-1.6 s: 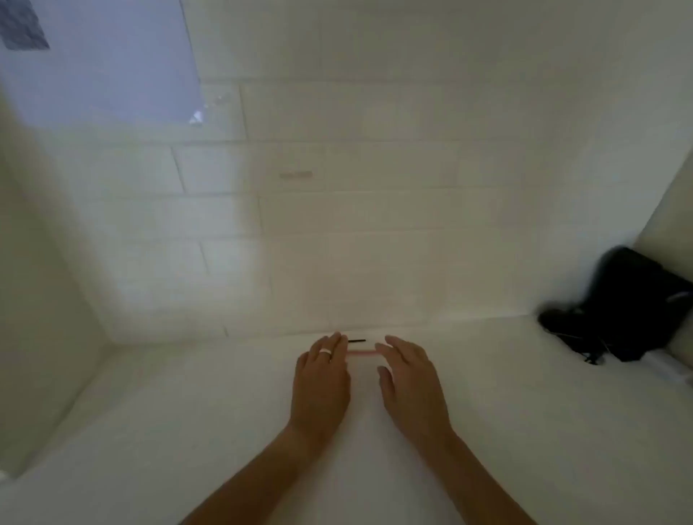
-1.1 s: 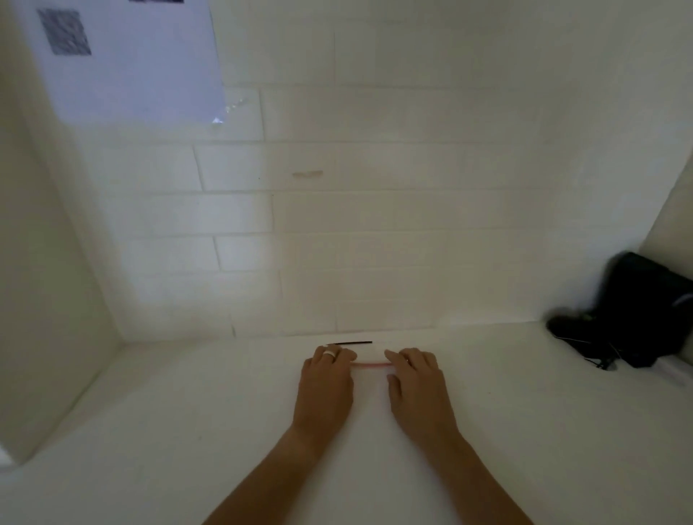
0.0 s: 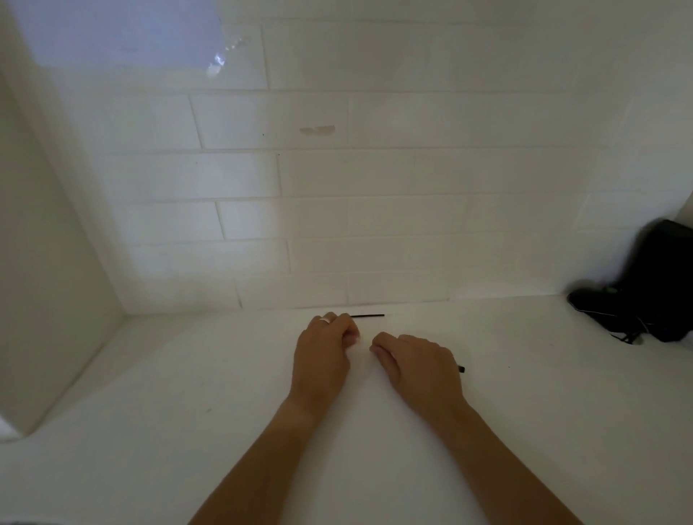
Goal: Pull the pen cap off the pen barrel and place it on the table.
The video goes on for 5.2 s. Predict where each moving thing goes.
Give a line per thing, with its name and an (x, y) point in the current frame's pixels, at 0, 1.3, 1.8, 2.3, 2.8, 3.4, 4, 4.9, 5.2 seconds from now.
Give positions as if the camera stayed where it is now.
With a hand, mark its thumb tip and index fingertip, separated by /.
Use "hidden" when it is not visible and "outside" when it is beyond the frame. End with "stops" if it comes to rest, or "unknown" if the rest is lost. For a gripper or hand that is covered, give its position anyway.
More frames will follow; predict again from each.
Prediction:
translucent pen barrel: hidden hidden (397, 364) (402, 320) (381, 335) hidden hidden (402, 338) (401, 338)
clear pen cap: (355, 339) (303, 324) stops
small black pen end plug: (461, 369) (443, 353) (417, 344) (393, 336) (369, 328) (370, 332) (367, 331) (369, 335) (368, 337)
left hand: (337, 343)/(354, 339) (335, 332)/(369, 313) (391, 340)/(408, 333) (349, 326)/(351, 329) (357, 325)/(369, 330) (365, 323)/(361, 344) stops
right hand: (378, 343)/(386, 354) (374, 344)/(366, 343) (375, 337)/(381, 356) (412, 324)/(412, 305) (388, 333)/(386, 342) (382, 332)/(380, 339) (386, 327)/(377, 330) (381, 335)/(377, 334) (381, 335)/(378, 337)

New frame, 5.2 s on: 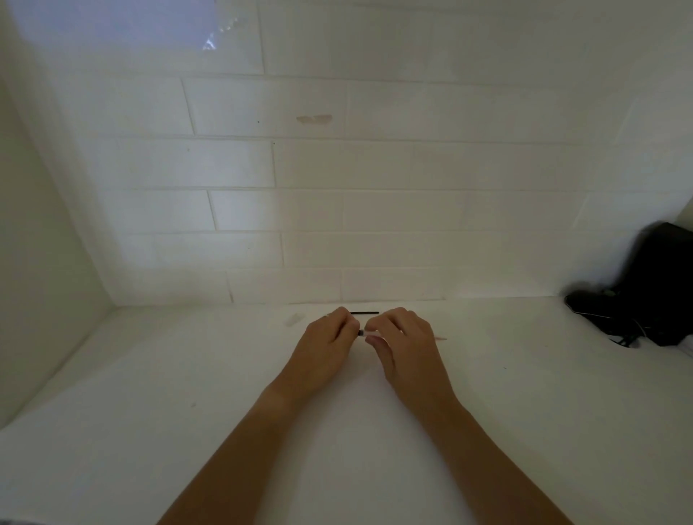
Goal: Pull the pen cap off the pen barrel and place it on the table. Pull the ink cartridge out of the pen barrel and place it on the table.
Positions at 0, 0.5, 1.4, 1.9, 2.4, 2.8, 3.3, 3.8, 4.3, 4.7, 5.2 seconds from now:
translucent pen barrel: (394, 334) (394, 336) (396, 338) (396, 338) (403, 326) (403, 326) (414, 327) hidden hidden hidden hidden
small black pen end plug: (361, 333) (358, 333) (283, 320) stops
left hand: (353, 320)/(350, 341) (352, 317)/(348, 344) (273, 331)/(287, 318) (279, 326)/(280, 307) (364, 333)/(369, 342) (347, 318)/(354, 317) (324, 326)/(331, 326) (321, 319)/(334, 305) (328, 317)/(333, 321) (331, 318)/(338, 321) (336, 315)/(336, 313)
right hand: (374, 332)/(371, 334) (374, 329)/(372, 331) (377, 337)/(374, 335) (376, 337)/(372, 336) (386, 332)/(378, 328) (399, 327)/(389, 320) (417, 334)/(409, 324) (386, 341)/(376, 336) (379, 342)/(369, 338) (379, 340)/(371, 340) (384, 339)/(374, 334)

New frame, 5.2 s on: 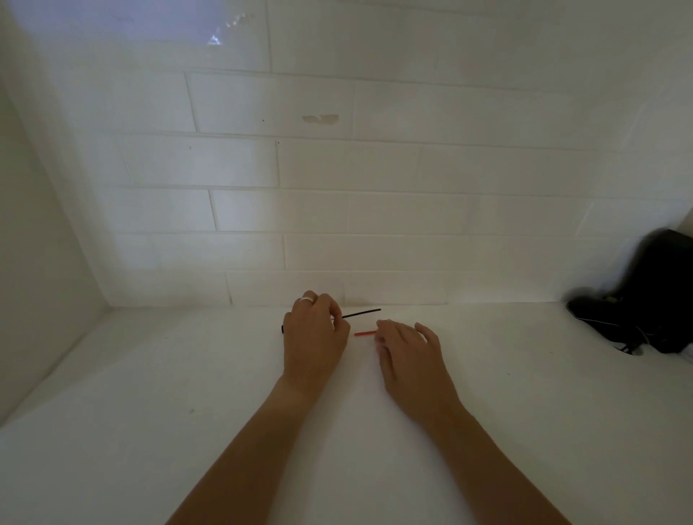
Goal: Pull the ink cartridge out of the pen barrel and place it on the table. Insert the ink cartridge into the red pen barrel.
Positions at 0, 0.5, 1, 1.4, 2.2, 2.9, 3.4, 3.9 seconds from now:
black ink cartridge: (357, 314) (353, 277) (348, 272) (355, 291) (368, 324) (378, 331) (385, 330) hidden
left hand: (338, 319)/(339, 317) (322, 282)/(325, 281) (328, 277)/(325, 274) (349, 289)/(353, 282) (369, 325)/(375, 322) (368, 325)/(369, 325) (364, 324)/(357, 317) (365, 324)/(371, 321)
right hand: (388, 343)/(377, 338) (401, 332)/(396, 322) (400, 338)/(396, 327) (405, 331)/(400, 320) (399, 328)/(390, 322) (393, 330)/(385, 328) stops

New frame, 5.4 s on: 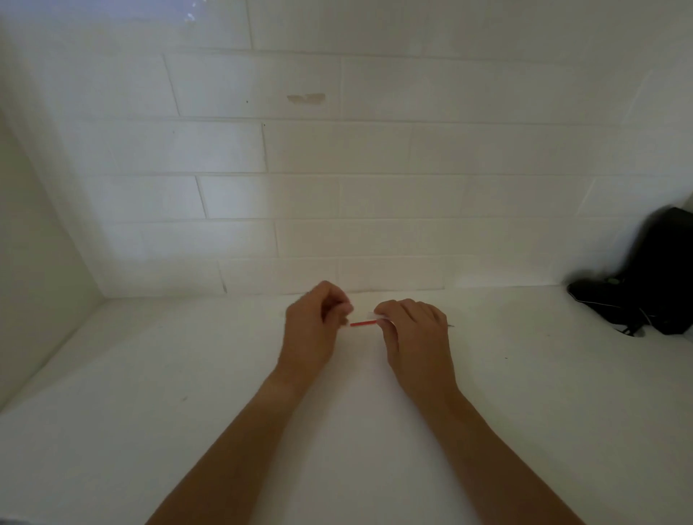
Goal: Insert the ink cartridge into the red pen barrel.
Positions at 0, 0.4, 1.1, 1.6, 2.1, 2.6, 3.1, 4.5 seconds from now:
translucent pen barrel: (390, 318) (390, 318) (388, 318) (387, 320) (387, 319) (387, 321) (386, 322) (391, 299)
small black pen end plug: hidden (367, 316) (366, 317) (367, 319) (366, 318) (364, 319) (364, 321) (347, 305)
left hand: (342, 307)/(342, 308) (360, 316)/(361, 313) (362, 317)/(363, 313) (362, 318)/(362, 314) (361, 318)/(359, 312) (360, 320)/(359, 314) (359, 321)/(357, 317) (342, 307)/(343, 306)
right hand: (387, 316)/(381, 314) (386, 317)/(381, 314) (378, 320)/(378, 307) (384, 317)/(380, 319) (381, 318)/(378, 312) (381, 317)/(381, 319) (386, 319)/(380, 320) (389, 311)/(395, 290)

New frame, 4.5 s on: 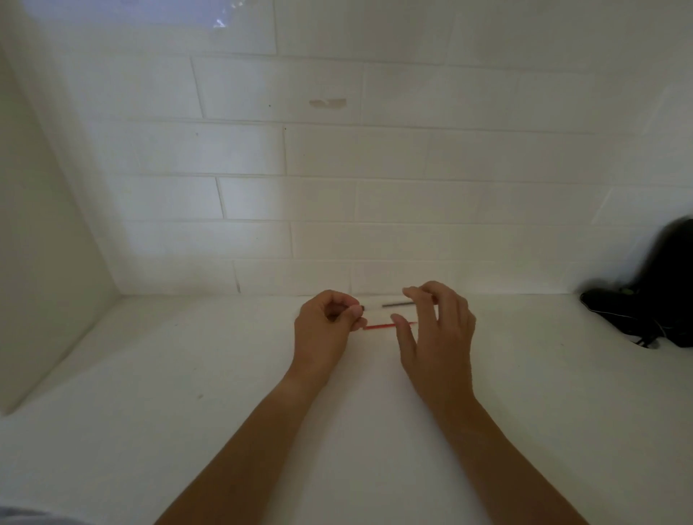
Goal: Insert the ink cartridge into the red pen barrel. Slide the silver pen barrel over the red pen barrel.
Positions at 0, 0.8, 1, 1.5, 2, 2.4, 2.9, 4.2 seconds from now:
translucent pen barrel: (405, 303) (402, 310) (397, 311) (392, 314) (385, 315) (387, 321) (385, 327) (382, 341)
clear pen cap: hidden hidden hidden (347, 306) (348, 310) (357, 319) (359, 325) hidden
black ink cartridge: (404, 303) (397, 301) (391, 306) (383, 311) (379, 314) (383, 321) (380, 327) (379, 341)
left hand: (355, 309)/(357, 309) (306, 310)/(305, 300) (311, 311)/(324, 305) (348, 309)/(354, 299) (351, 313)/(358, 305) (360, 319)/(368, 311) (359, 329)/(366, 321) (362, 343)/(365, 339)
right hand: (403, 315)/(409, 295) (403, 316)/(402, 308) (404, 319)/(401, 310) (408, 322)/(401, 311) (405, 323)/(395, 311) (397, 321)/(394, 312) (393, 323)/(390, 329) (397, 343)/(393, 340)

